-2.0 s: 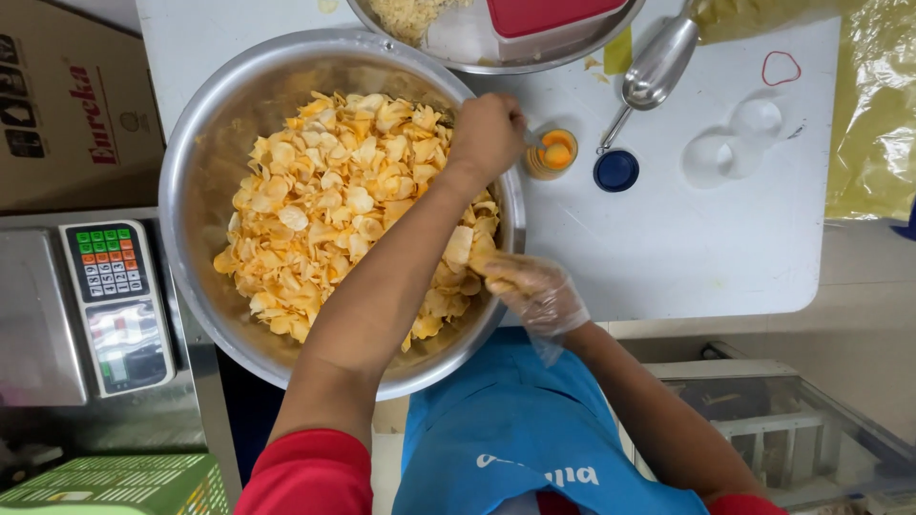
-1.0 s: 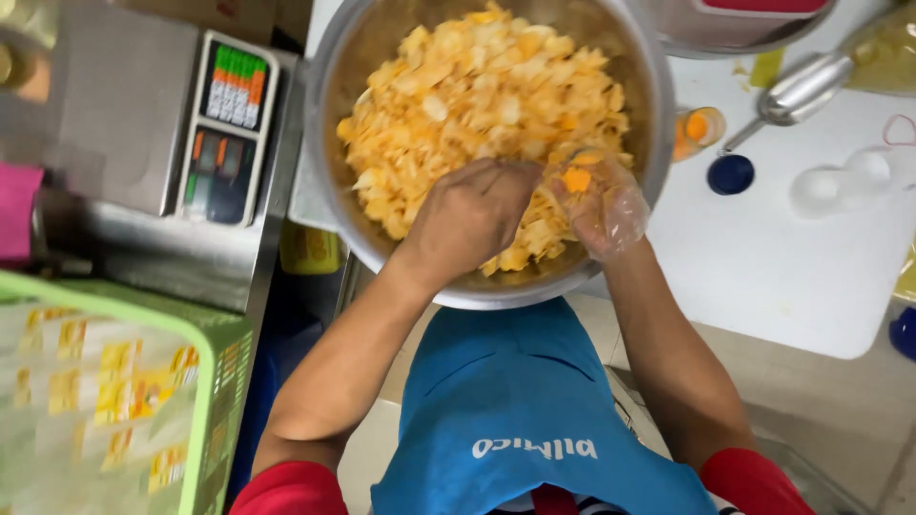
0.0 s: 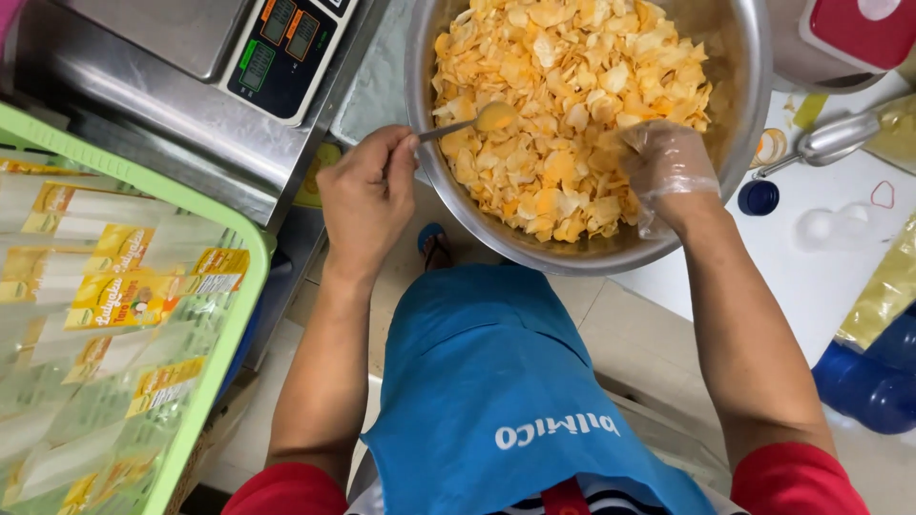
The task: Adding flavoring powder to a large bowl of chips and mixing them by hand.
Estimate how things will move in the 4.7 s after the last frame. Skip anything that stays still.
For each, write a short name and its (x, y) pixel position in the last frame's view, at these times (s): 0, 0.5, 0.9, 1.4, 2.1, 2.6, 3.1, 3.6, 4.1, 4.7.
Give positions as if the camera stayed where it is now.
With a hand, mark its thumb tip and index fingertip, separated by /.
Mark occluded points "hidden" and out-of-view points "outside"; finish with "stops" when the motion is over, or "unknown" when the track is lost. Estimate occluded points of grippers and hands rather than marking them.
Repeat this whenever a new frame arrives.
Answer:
metal spoon: (464, 126) (429, 138) (424, 138) (429, 125) (469, 130) (448, 143) (462, 150) (469, 149) (444, 173) (468, 138)
pile of yellow chips: (570, 114) (561, 105) (552, 110) (562, 97) (566, 111) (573, 102) (552, 99) (561, 107) (574, 106) (560, 121)
left hand: (413, 136)/(416, 130) (384, 157)/(388, 153) (378, 162)/(380, 159) (376, 145)/(379, 141) (411, 141)/(414, 138) (386, 165)/(391, 161) (407, 185)/(407, 184) (421, 188)/(420, 186) (402, 217)/(400, 215) (413, 178)/(412, 175)
right hand: (623, 149)/(627, 156) (708, 41)/(691, 61) (598, 3)/outside (589, 136)/(588, 128) (680, 159)/(698, 141) (623, 136)/(662, 124) (608, 72)/(621, 23) outside outside (665, 74)/(644, 47)

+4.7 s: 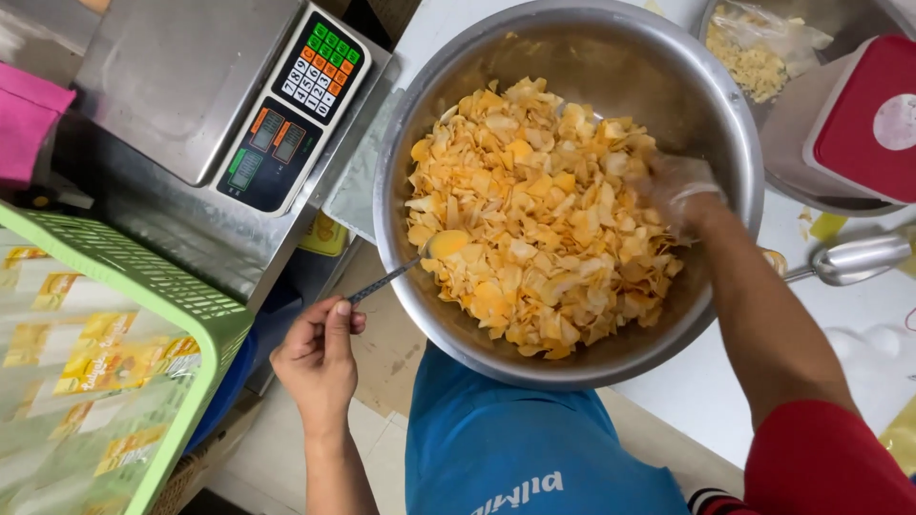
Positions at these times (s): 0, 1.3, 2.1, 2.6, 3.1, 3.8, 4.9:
metal spoon: (405, 267) (362, 289) (391, 264) (363, 284) (363, 280) (391, 279) (487, 274)
pile of yellow chips: (541, 217) (551, 203) (551, 192) (553, 190) (555, 186) (552, 191) (551, 194)
left hand: (343, 307)/(344, 302) (308, 332)/(306, 326) (327, 298)/(327, 293) (301, 318)/(301, 312) (298, 308)/(298, 299) (317, 294)/(321, 287) (408, 285)/(409, 277)
right hand: (642, 192)/(626, 159) (591, 188)/(608, 138) (534, 286)/(532, 250) (505, 215)/(506, 197) (557, 301)/(554, 265) (622, 243)/(663, 213) (579, 320)/(581, 301)

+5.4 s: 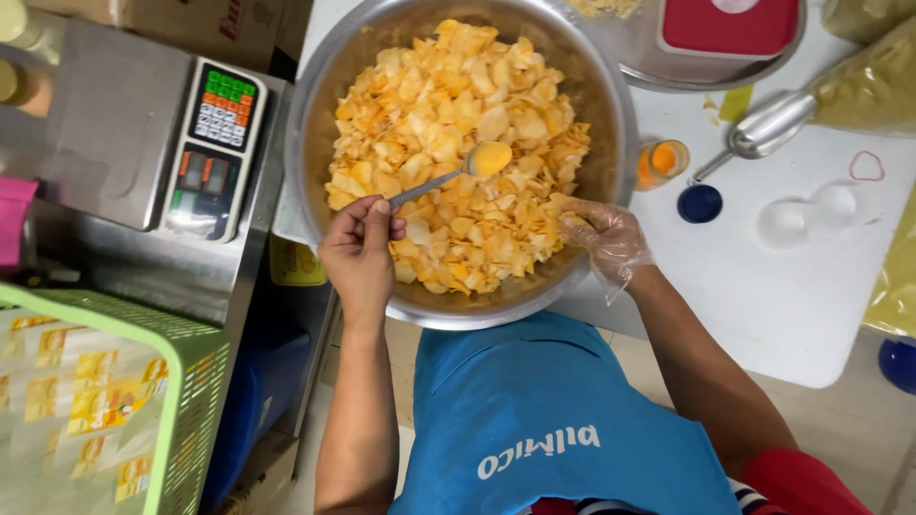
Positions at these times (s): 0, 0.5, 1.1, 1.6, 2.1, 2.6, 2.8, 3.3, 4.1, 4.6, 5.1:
metal spoon: (448, 177) (665, 152) (666, 158) (671, 157) (661, 154) (635, 163) (564, 207) (259, 264) (221, 284) (219, 281) (260, 255)
pile of yellow chips: (458, 154) (451, 152) (451, 152) (451, 152) (451, 152) (451, 152) (451, 152) (460, 170) (437, 181) (457, 168) (455, 169)
left hand: (381, 207)/(382, 201) (641, 149)/(638, 149) (656, 150)/(648, 157) (664, 151)/(657, 156) (636, 145)/(633, 147) (569, 166)/(572, 163) (535, 229)/(539, 225) (222, 298)/(222, 286) (189, 312)/(190, 303) (187, 312)/(187, 307) (221, 284)/(228, 279)
right hand: (565, 221)/(565, 202) (659, 240)/(659, 230) (716, 257)/(717, 248) (716, 248)/(719, 240) (726, 229)/(722, 223) (690, 173)/(667, 175) (615, 166)/(587, 172) (445, 210)/(438, 203) (420, 253)/(426, 254) (464, 83)/(455, 89) (575, 139)/(569, 146)

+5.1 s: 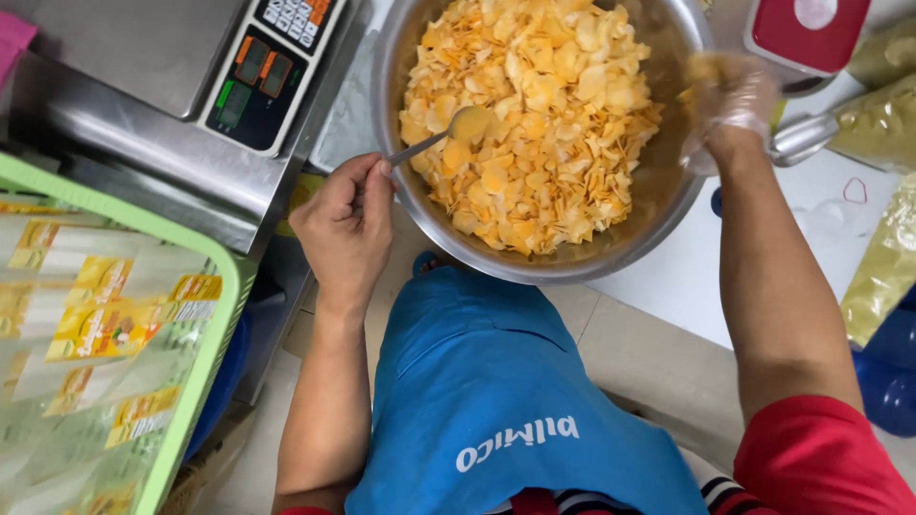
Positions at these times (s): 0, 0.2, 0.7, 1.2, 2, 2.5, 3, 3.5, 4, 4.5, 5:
metal spoon: (437, 139) (475, 128) (620, 110) (822, 129) (748, 157) (743, 146) (659, 63) (745, 5) outside outside outside
left hand: (385, 165)/(386, 161) (414, 154)/(416, 152) (568, 122)/(570, 117) (802, 114)/(797, 110) (742, 169)/(737, 169) (732, 161)/(728, 160) (600, 83)/(596, 75) (715, 33)/(706, 28) (725, 8)/(718, 6) outside outside
right hand: (692, 103)/(691, 106) (685, 132)/(678, 111) (597, 221)/(600, 210) (743, 237)/(745, 227) (753, 227)/(752, 222) (736, 224)/(736, 222) (713, 216)/(710, 215) (766, 254)/(758, 251) (801, 273)/(797, 274) (814, 261)/(805, 262) (796, 261)/(792, 264)

